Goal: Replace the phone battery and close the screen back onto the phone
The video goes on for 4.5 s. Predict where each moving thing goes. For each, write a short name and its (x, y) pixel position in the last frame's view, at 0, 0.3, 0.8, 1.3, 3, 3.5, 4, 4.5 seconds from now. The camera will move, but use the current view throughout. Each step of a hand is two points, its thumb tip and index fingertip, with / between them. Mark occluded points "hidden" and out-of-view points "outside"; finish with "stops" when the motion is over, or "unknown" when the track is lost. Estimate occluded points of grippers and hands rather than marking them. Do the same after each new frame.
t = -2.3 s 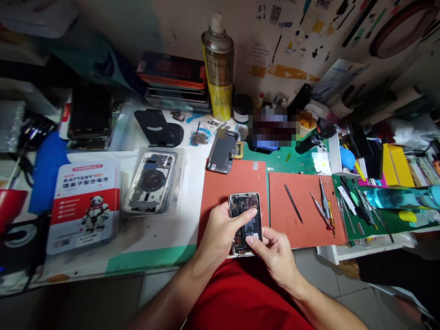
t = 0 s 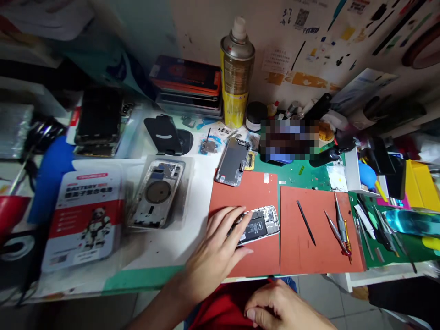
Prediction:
white workbench drawer: hidden hidden hidden (258, 280) (259, 308) (259, 308) (259, 308) (254, 305)
left hand: (244, 241)/(253, 216) (202, 307)/(215, 305) unknown
right hand: (249, 317)/outside (245, 298)/(233, 273) (234, 262)/(226, 247) (233, 289)/(230, 283) unknown

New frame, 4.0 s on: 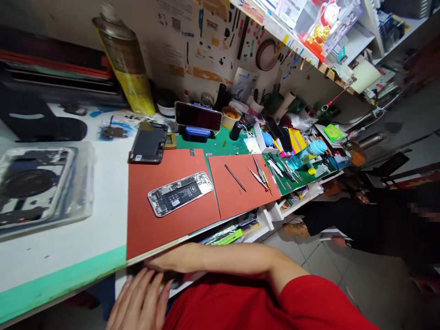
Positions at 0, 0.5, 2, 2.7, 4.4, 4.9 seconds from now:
white glue tube: hidden hidden (215, 221) (200, 219) hidden hidden
small white glue cap: hidden hidden (195, 237) (175, 238) hidden hidden
white workbench drawer: (206, 252) (198, 257) hidden hidden hidden hidden
left hand: (166, 294)/(168, 276) (187, 286)/(192, 270) (182, 248)/(194, 238) (168, 245)/(183, 243) unknown
right hand: (187, 251)/(173, 253) (239, 209)/(236, 215) (203, 229)/(205, 224) (198, 221)/(191, 220) (219, 187)/(218, 190) (278, 175)/(279, 182)

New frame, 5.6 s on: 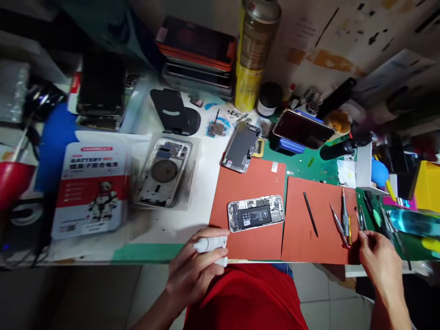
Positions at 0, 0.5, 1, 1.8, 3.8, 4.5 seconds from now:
white glue tube: (210, 244) (211, 247) (213, 245) (218, 242) (212, 243) (264, 245)
small white glue cap: (221, 261) (223, 266) (223, 262) (228, 260) (220, 262) (250, 286)
metal tweezers: (362, 221) (296, 216) (248, 209) (245, 209) (368, 213) (362, 226)
left hand: (215, 254)/(227, 252) (219, 263)/(229, 259) (217, 264)/(229, 257) (222, 259)/(232, 254) (209, 261)/(223, 259) (246, 292)/(255, 275)
right hand: (362, 233)/(361, 236) (310, 233)/(303, 217) (261, 214)/(250, 210) (259, 211)/(249, 208) (371, 215)/(365, 220) (276, 240)/(265, 238)

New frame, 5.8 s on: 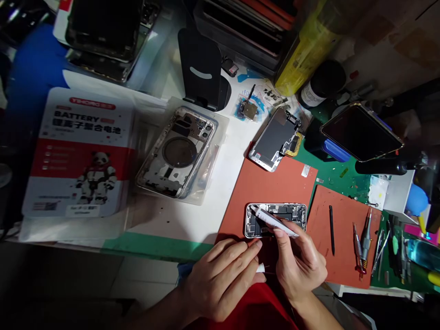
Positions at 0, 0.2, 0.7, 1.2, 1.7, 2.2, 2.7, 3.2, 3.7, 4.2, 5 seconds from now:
white glue tube: (275, 223) (276, 222) (277, 223) (277, 223) (279, 224) (280, 225) (281, 225) (283, 226) (285, 226) (286, 226) (289, 226)
right hand: (277, 230)/(283, 223) (277, 230)/(282, 224) (279, 229)/(283, 224) (279, 230)/(284, 224) (279, 231)/(286, 224) (281, 231)/(289, 224) (282, 231)/(289, 224) (284, 231)/(291, 225) (285, 232)/(292, 226) (286, 232)/(294, 227) (289, 232)/(298, 227)

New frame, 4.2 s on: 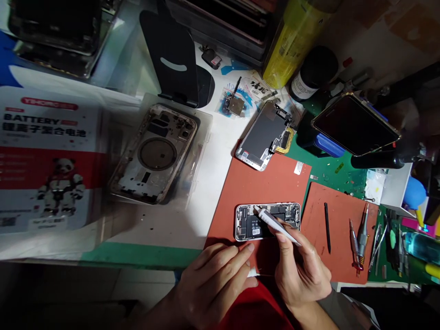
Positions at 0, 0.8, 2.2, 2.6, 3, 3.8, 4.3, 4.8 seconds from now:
white glue tube: (278, 227) (282, 228) (287, 227) (289, 227) (290, 227) (293, 228) stops
right hand: (279, 234)/(286, 229) (282, 234)/(290, 228) (289, 234)/(296, 228) (290, 234)/(297, 228) (292, 233)/(299, 229) (296, 234)/(301, 230) stops

